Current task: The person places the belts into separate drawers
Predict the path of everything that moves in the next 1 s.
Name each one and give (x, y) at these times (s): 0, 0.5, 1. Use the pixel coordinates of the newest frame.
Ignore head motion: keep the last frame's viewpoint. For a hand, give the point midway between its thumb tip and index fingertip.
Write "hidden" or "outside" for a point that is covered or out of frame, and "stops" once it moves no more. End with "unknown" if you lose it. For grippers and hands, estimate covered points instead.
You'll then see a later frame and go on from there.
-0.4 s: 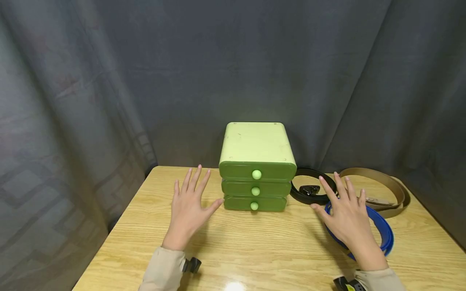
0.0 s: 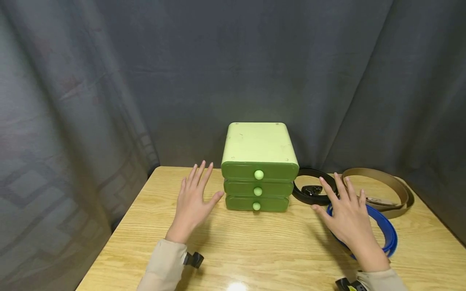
left hand: (219, 179) (215, 167) (220, 160)

